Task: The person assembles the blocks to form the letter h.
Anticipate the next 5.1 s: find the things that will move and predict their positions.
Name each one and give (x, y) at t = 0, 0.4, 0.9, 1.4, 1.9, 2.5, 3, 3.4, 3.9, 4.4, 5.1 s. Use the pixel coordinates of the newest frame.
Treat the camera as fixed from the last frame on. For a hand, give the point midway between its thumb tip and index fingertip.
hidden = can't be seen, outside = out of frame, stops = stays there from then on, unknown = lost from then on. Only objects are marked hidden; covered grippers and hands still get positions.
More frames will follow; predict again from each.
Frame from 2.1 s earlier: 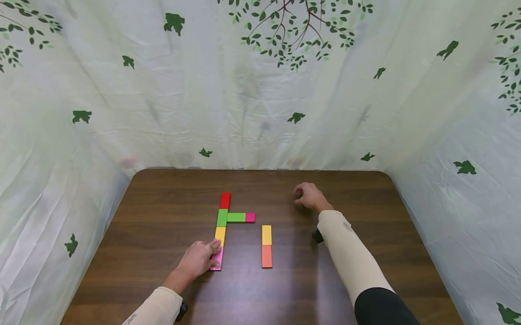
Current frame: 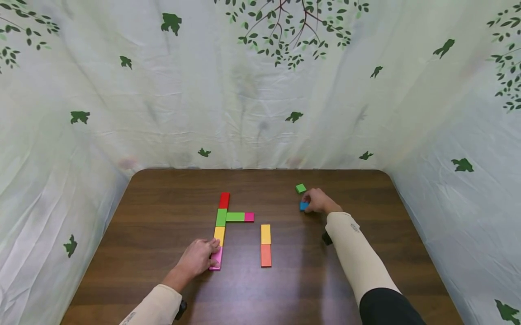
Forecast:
blue square block: (304, 206) (301, 208) (294, 211) (281, 211) (268, 214) (260, 216) stops
right hand: (296, 207) (294, 210) (287, 211) (275, 212) (262, 214) (254, 217) (251, 218) (251, 218) (250, 217) (263, 209) (290, 189)

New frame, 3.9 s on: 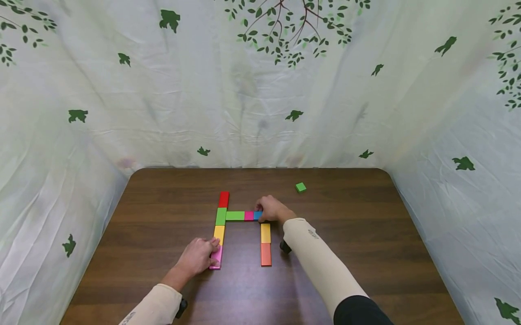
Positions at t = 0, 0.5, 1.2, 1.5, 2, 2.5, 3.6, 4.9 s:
green square block: (300, 187) (300, 187) (299, 187) (298, 188) (298, 191) (295, 196) (277, 210) (268, 212)
right hand: (250, 217) (263, 208) (290, 188) (290, 189) (290, 191) (287, 197) (270, 211) (259, 215)

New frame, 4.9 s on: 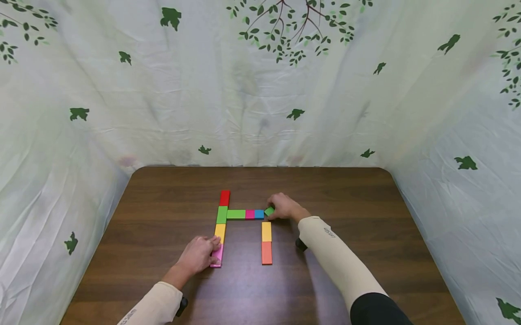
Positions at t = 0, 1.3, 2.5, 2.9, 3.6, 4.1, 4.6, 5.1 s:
right hand: (260, 214) (260, 214) (256, 234) (255, 245) (254, 249) (254, 249) (255, 248) (257, 245)

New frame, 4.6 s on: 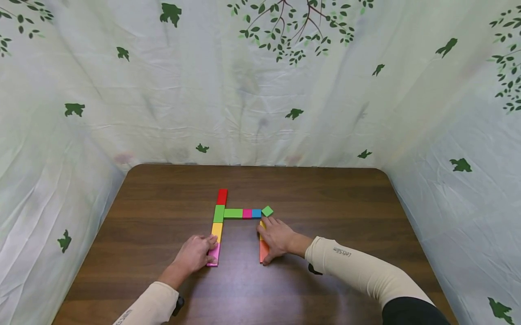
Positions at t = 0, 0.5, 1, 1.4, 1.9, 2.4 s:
right hand: (252, 247) (254, 244) (254, 243) (254, 242) (254, 242) (263, 228)

